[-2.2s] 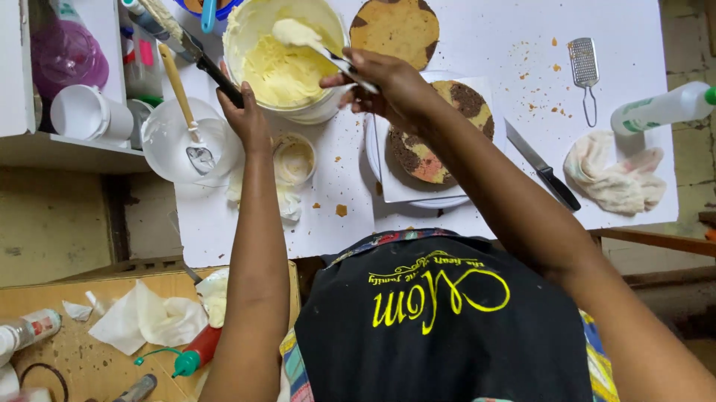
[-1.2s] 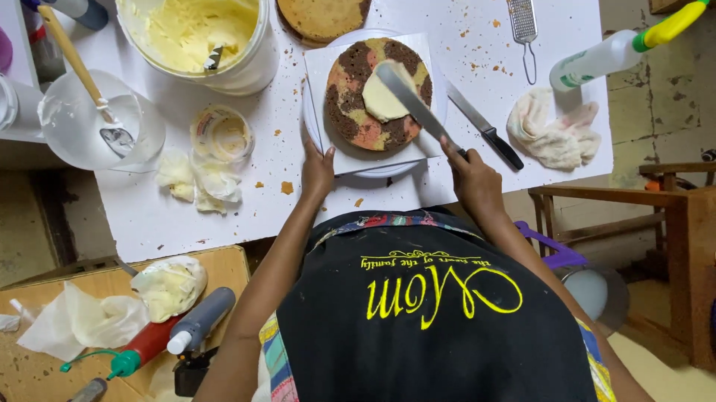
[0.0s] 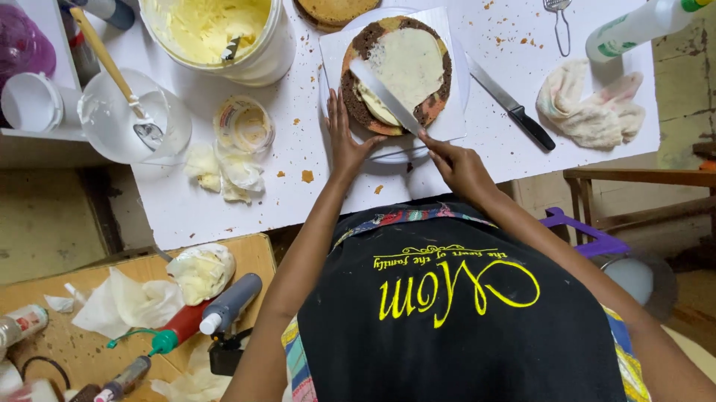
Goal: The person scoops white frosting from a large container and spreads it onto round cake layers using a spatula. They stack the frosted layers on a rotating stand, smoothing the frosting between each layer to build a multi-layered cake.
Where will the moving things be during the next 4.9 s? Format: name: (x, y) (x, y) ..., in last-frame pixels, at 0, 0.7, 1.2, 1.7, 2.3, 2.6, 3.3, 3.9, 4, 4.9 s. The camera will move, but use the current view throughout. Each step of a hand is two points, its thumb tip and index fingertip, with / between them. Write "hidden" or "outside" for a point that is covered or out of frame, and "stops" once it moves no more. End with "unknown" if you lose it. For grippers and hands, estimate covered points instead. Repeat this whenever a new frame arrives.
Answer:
black-handled metal icing spatula: (401, 112) (430, 110) (410, 117) (402, 115) (419, 129) (427, 67) (424, 113) (532, 141) (541, 147) (532, 99)
pink and chocolate marbled cake layer: (396, 76) (395, 77) (397, 76) (398, 77) (398, 76) (396, 79) (396, 80) (383, 95) (383, 95) hidden
golden cake layer with brown edge patches: (337, 8) (337, 8) (337, 8) (337, 8) (337, 8) (337, 8) (337, 8) outside outside (403, 71)
left hand: (388, 133)/(337, 88) (388, 134)/(338, 88) (385, 134)/(339, 89) (385, 133)/(340, 89) (385, 133)/(341, 91) (385, 134)/(341, 91) (344, 106)/(317, 78) outside outside (369, 69)/(345, 53)
right hand: (428, 158)/(421, 141) (462, 160)/(448, 134) (448, 152)/(438, 140) (428, 161)/(422, 151) (464, 149)/(453, 143) (462, 103)/(455, 95) (458, 144)/(451, 136) (544, 192)/(542, 179) (549, 199)/(547, 184) (544, 155)/(543, 143)

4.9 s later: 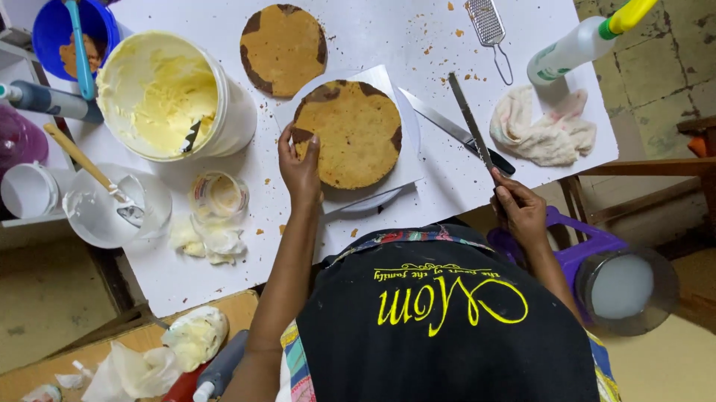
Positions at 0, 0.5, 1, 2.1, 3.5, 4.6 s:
black-handled metal icing spatula: (477, 136) (458, 144) (449, 152) (77, 153) (99, 111) (60, 103)
pink silicone spatula: (191, 136) (191, 136) (191, 136) (185, 134) hidden (164, 80)
large white frosting bucket: (173, 97) (173, 97) (173, 97) (188, 88) (229, 90) (215, 89)
left hand: (315, 136)/(292, 124) (308, 137)/(285, 119) (370, 144)/(338, 107) (136, 172)/(116, 158) (128, 140)/(108, 131) (124, 134)/(119, 136)
right hand: (498, 187)/(495, 175) (484, 197)/(479, 183) (477, 202)/(472, 185) (197, 148)/(184, 147) (224, 74)/(232, 92) (173, 84)/(179, 90)

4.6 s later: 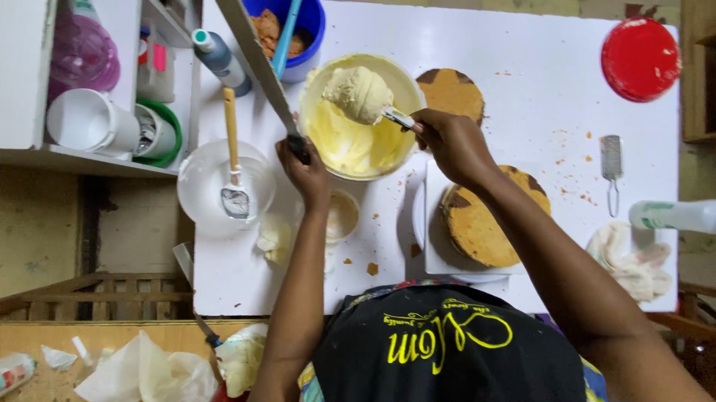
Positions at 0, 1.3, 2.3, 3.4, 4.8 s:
black-handled metal icing spatula: (271, 87) (286, 81) (278, 91) (282, 90) (286, 103)
pink silicone spatula: (386, 111) (434, 187) (493, 109) (458, 116) (498, 149)
right hand: (414, 125)/(410, 130) (463, 205)/(442, 186) (467, 141)/(464, 135) (419, 117)/(413, 124) (473, 138)/(463, 139)

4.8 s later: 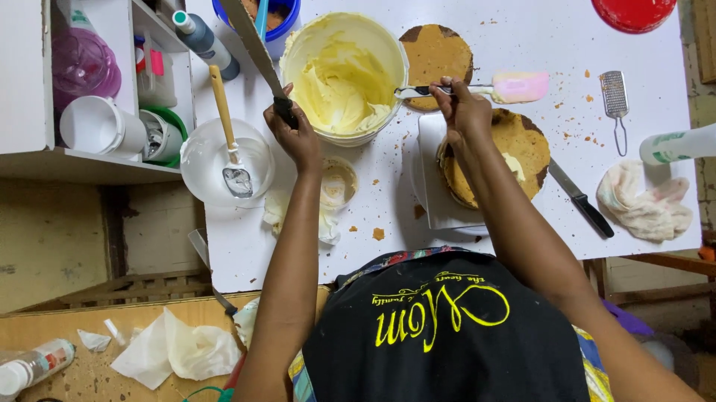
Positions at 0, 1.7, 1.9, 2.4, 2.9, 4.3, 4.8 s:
black-handled metal icing spatula: (264, 65) (268, 94) (266, 87) (257, 78) (261, 69) (279, 113) (568, 147)
pink silicone spatula: (481, 88) hidden (374, 126) (551, 168) (415, 75) (376, 72) (376, 72)
large white frosting bucket: (343, 78) (336, 105) (340, 99) (334, 87) (338, 84) (342, 90) (342, 90)
stained white cloth: (643, 203) (643, 203) (643, 203) (643, 203) (643, 203) (640, 202) outside
left hand: (293, 104)/(290, 86) (288, 113)/(283, 97) (287, 110)/(283, 95) (284, 104)/(280, 93) (286, 101)/(282, 85) (292, 112)/(288, 96) (603, 202)/(602, 178)

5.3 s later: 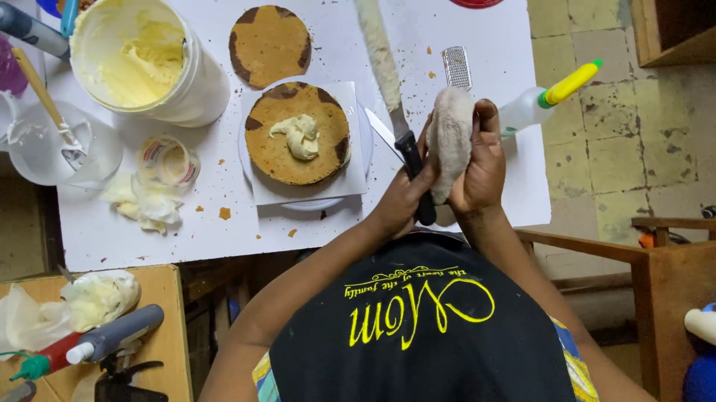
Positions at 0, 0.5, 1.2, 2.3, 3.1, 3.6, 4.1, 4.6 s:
black-handled metal icing spatula: (394, 103) (399, 101) (406, 118) (310, 164) (358, 151) (353, 148) (374, 136) (332, 124)
round white cake turntable: (305, 145) (305, 145) (305, 145) (298, 143) (289, 146) stops
stained white cloth: (450, 143) (466, 137) (479, 186) (484, 178) stops
left hand: (448, 160)/(457, 144) (448, 167)/(459, 121) (430, 178)/(447, 176) (298, 187)/(239, 140) (288, 174)/(234, 130) (277, 176)/(233, 127) (293, 179)/(229, 130) (298, 180)/(230, 135)
right hand: (475, 120)/(474, 103) (447, 184)/(486, 115) (474, 149)/(473, 141) (344, 199)/(339, 186) (337, 177)/(337, 173) (333, 174)/(334, 168) (354, 160)/(354, 155) (349, 161)/(352, 131)

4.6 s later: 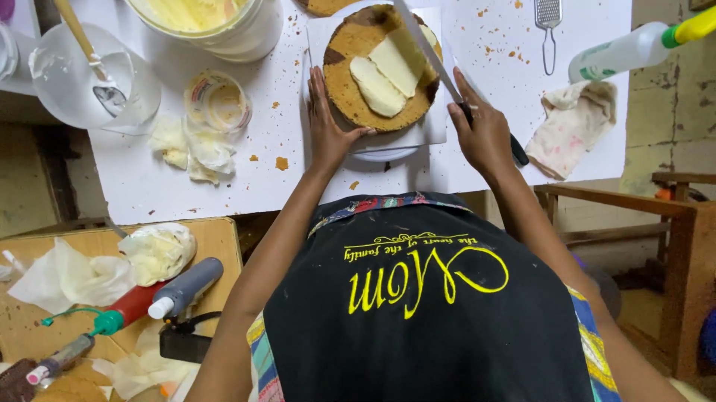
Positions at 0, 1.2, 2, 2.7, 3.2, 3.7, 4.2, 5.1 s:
black-handled metal icing spatula: (434, 61) (416, 79) (415, 90) (437, 85) (436, 59) (424, 89) (404, 110) (406, 97)
left hand: (377, 128)/(311, 74) (381, 131)/(324, 80) stops
right hand: (450, 106)/(457, 70) (437, 136)/(432, 120) (448, 134)/(439, 122) (458, 133)/(458, 130) (452, 106)/(454, 103) (451, 136)/(443, 123) (439, 153)/(432, 142) (427, 147)/(425, 141)

